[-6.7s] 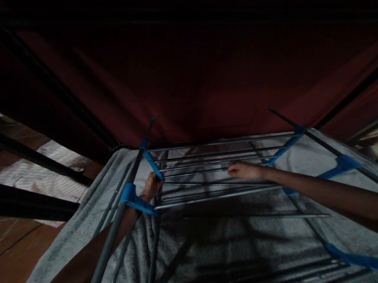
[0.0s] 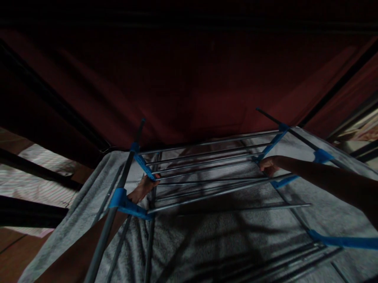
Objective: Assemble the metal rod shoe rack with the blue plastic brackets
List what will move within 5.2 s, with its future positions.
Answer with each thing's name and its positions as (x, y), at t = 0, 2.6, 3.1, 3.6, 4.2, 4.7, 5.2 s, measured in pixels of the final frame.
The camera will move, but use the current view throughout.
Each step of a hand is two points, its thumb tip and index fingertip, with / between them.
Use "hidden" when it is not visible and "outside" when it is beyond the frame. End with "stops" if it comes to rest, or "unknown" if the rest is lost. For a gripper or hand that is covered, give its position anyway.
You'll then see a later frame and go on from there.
metal shoe rack frame with blue brackets: (213, 185) (220, 206) (216, 213) (216, 212) (223, 212) stops
thin gray metal rod: (213, 196) hidden (213, 188) (214, 192) (219, 191) stops
left hand: (162, 182)/(158, 178) (153, 214)/(153, 211) (155, 221)/(155, 212) (160, 218)/(157, 209) (157, 213)/(152, 205) (158, 212)/(151, 205) (158, 209)/(149, 214)

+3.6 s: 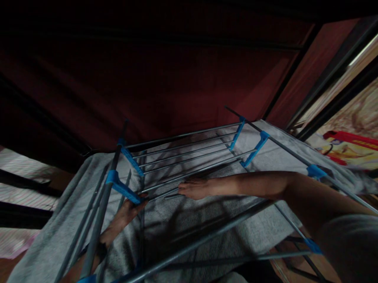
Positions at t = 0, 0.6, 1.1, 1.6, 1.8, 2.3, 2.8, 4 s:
left hand: (148, 203)/(145, 198) (145, 196)/(140, 193) (146, 195)/(139, 192) (145, 192)/(138, 198) stops
right hand: (186, 196)/(183, 199) (175, 184)/(170, 186) (171, 184)/(169, 185) (162, 187)/(158, 188) (146, 194)/(144, 193) (138, 199)/(137, 196) (136, 197)/(138, 197) (133, 196)/(138, 197)

